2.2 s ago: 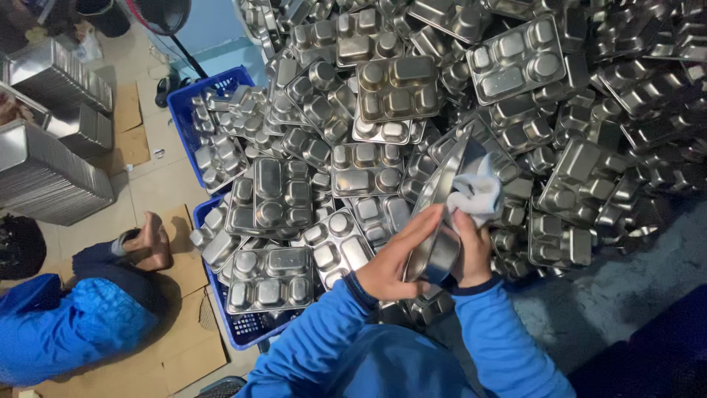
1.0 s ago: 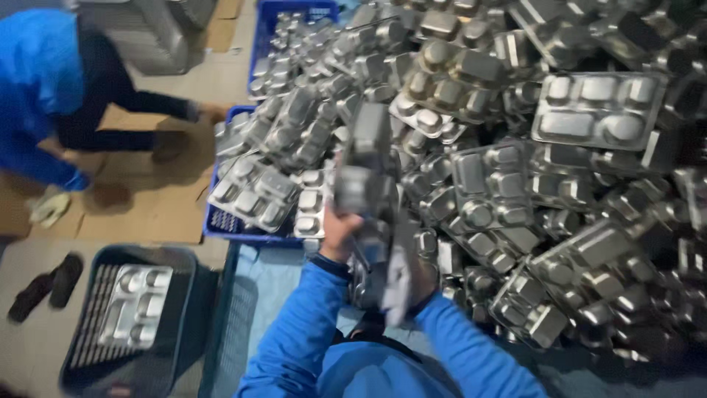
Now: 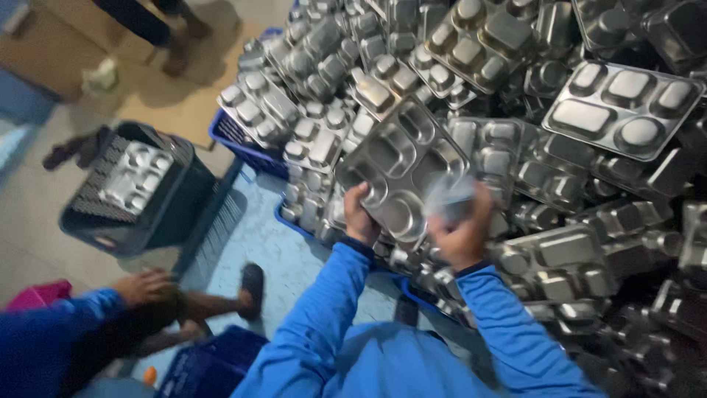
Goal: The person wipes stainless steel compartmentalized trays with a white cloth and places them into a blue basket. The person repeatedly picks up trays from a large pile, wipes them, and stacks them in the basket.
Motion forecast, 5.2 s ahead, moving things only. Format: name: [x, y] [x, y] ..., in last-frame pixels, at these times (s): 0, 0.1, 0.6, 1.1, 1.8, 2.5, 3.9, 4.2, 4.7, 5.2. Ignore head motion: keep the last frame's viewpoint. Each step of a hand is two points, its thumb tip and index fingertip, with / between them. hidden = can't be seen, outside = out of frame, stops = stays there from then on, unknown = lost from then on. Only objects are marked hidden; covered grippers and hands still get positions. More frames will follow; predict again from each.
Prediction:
white cloth: [450, 197] [423, 213] [422, 226] [447, 228] [489, 204] [475, 220] [186, 213] [180, 193] [144, 171] [133, 163]
steel compartment tray: [403, 168] [404, 159] [398, 151] [418, 188] [438, 212] [413, 221] [231, 240] [212, 215] [191, 194] [149, 168]
left hand: [362, 183]/[373, 179] [371, 181]/[376, 172] [360, 191]/[374, 175] [387, 211]/[394, 186] [413, 228]/[418, 203] [366, 218]/[377, 210] [146, 216]/[157, 203] [63, 184]/[27, 191] [93, 195]/[95, 192] [76, 179]/[79, 197]
right hand: [429, 221]/[461, 189] [413, 254]/[419, 210] [433, 222]/[425, 202] [453, 217]/[452, 197] [496, 195]/[501, 174] [494, 214]/[488, 199] [172, 206]/[158, 192] [168, 168]/[172, 160] [120, 148]/[148, 154] [112, 157]/[133, 152]

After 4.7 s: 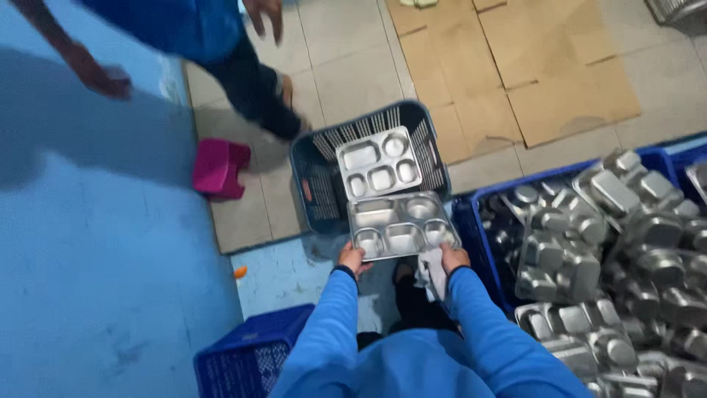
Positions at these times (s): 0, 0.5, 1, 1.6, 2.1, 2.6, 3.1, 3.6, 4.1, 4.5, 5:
white cloth: [431, 274] [420, 235] [534, 284] outside [597, 375] [593, 315] [611, 349] outside outside outside outside
steel compartment tray: [402, 224] [389, 156] [389, 156] [389, 156] [389, 156] [389, 156] hidden hidden hidden hidden hidden
steel compartment tray: [665, 271] [665, 271] [665, 271] [665, 271] [665, 271] outside outside outside outside outside outside
left hand: [366, 245]/[364, 229] [361, 200]/[342, 202] [534, 282]/[535, 283] outside [687, 305]/[674, 287] outside outside outside outside outside outside
right hand: [434, 231]/[444, 245] [411, 213]/[425, 209] [532, 298]/[564, 289] outside [615, 388]/[609, 374] [598, 334]/[593, 325] [618, 362]/[618, 353] outside outside outside outside

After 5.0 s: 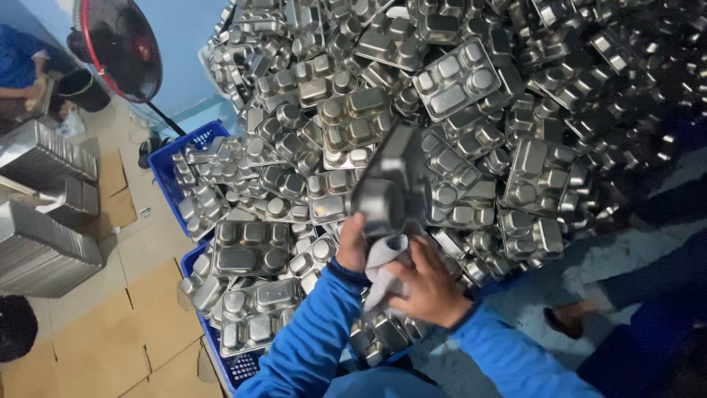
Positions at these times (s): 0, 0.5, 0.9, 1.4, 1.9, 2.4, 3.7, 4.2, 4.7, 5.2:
white cloth: [386, 265] [382, 283] [360, 284] [362, 240] [372, 276] [412, 219] [399, 244] [387, 261] [401, 257] [378, 213]
steel compartment tray: [389, 188] [372, 182] [370, 188] [343, 210] [321, 212] [359, 226] [328, 241] [344, 203] [357, 183] [373, 205]
left hand: [359, 215]/[379, 194] [336, 233]/[354, 190] [327, 248]/[341, 197] [298, 256]/[319, 218] [266, 256]/[288, 218] [296, 267]/[320, 228] [250, 290]/[268, 245] [346, 291]/[369, 231] [287, 227]/[294, 200] [327, 229]/[332, 201]
right hand: [390, 293]/[389, 256] [376, 281]/[391, 240] [356, 287]/[376, 244] [366, 259]/[358, 226] [371, 247]/[376, 226] [405, 193]/[405, 180] [386, 223]/[377, 221] [395, 226]/[366, 226] [385, 224]/[404, 212] [344, 293]/[334, 240]

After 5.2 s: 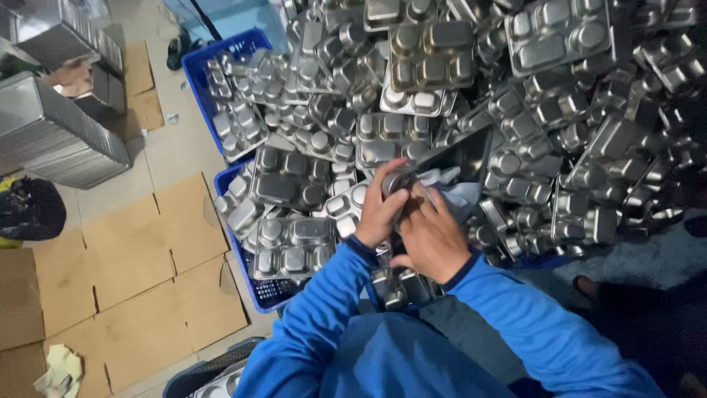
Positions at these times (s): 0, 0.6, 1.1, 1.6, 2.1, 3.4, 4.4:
white cloth: [451, 193] [476, 183] [457, 213] [442, 236] [430, 262] [422, 229] [445, 244]
steel compartment tray: [436, 182] [414, 188] [448, 171] [410, 170] [407, 208] [421, 217] [355, 274]
left hand: [402, 201]/[404, 171] [365, 181]/[380, 150] [417, 208]/[406, 166] [330, 207]/[342, 164] [337, 216]/[360, 173] [383, 239]/[388, 195] [278, 283]/[289, 274]
right hand: [397, 267]/[398, 212] [481, 200]/[477, 178] [405, 258]/[394, 235] [491, 210]/[484, 188] [432, 239]/[427, 215] [432, 231]/[425, 216] [439, 243]/[434, 242]

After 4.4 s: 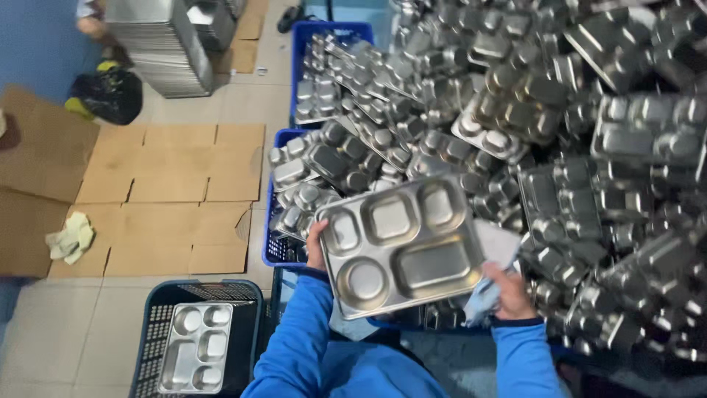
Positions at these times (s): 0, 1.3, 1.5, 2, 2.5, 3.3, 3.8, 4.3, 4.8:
white cloth: [493, 265] [255, 294] [262, 297] [265, 302] [311, 257] [378, 221] [386, 209] [389, 190] [379, 190]
steel compartment tray: [401, 243] [226, 345] [223, 314] [195, 302] stops
left hand: [325, 215]/[337, 213] [182, 338]/[168, 325] [183, 364]/[169, 372] [219, 340]/[204, 356] [310, 244]/[316, 245] [378, 221]/[384, 200] [368, 212]/[366, 203] [370, 193]/[373, 190] [377, 191]/[376, 186]
right hand: [488, 262]/[483, 259] [250, 288]/[251, 276] [255, 280]/[264, 255] [252, 291]/[253, 282] [315, 278]/[311, 247] [380, 223]/[386, 201] [396, 219]/[404, 209] [410, 196]/[419, 183] [378, 198]/[380, 192]

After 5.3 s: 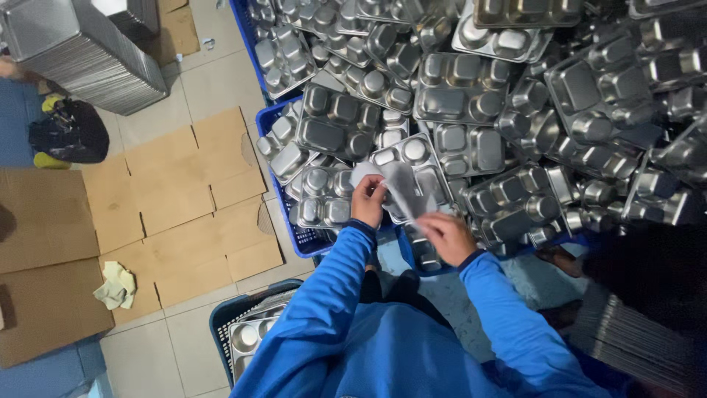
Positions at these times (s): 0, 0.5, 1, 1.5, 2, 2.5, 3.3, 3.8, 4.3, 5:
white cloth: [395, 188] [416, 198] [435, 180] [445, 157] [462, 97] [491, 104] [457, 65] [411, 99] [440, 105] [446, 116]
gold-tinted steel compartment tray: [528, 11] [528, 11] [528, 11] [528, 11] [528, 11] outside outside [478, 22] [429, 51] [470, 72]
left hand: [385, 186]/[385, 181] [433, 240]/[438, 230] [426, 221]/[434, 195] [401, 176]/[391, 152] [432, 89]/[425, 75] outside [454, 87]/[437, 50] [383, 107]/[406, 99] [381, 101]/[395, 85] [385, 130]/[407, 97]
right hand: [425, 228]/[420, 220] [434, 207]/[419, 207] [455, 194]/[442, 180] [457, 164]/[450, 151] [469, 104]/[466, 94] [498, 120]/[495, 113] [461, 94]/[452, 81] [409, 139]/[408, 105] [445, 137]/[448, 94] [427, 164]/[424, 131]

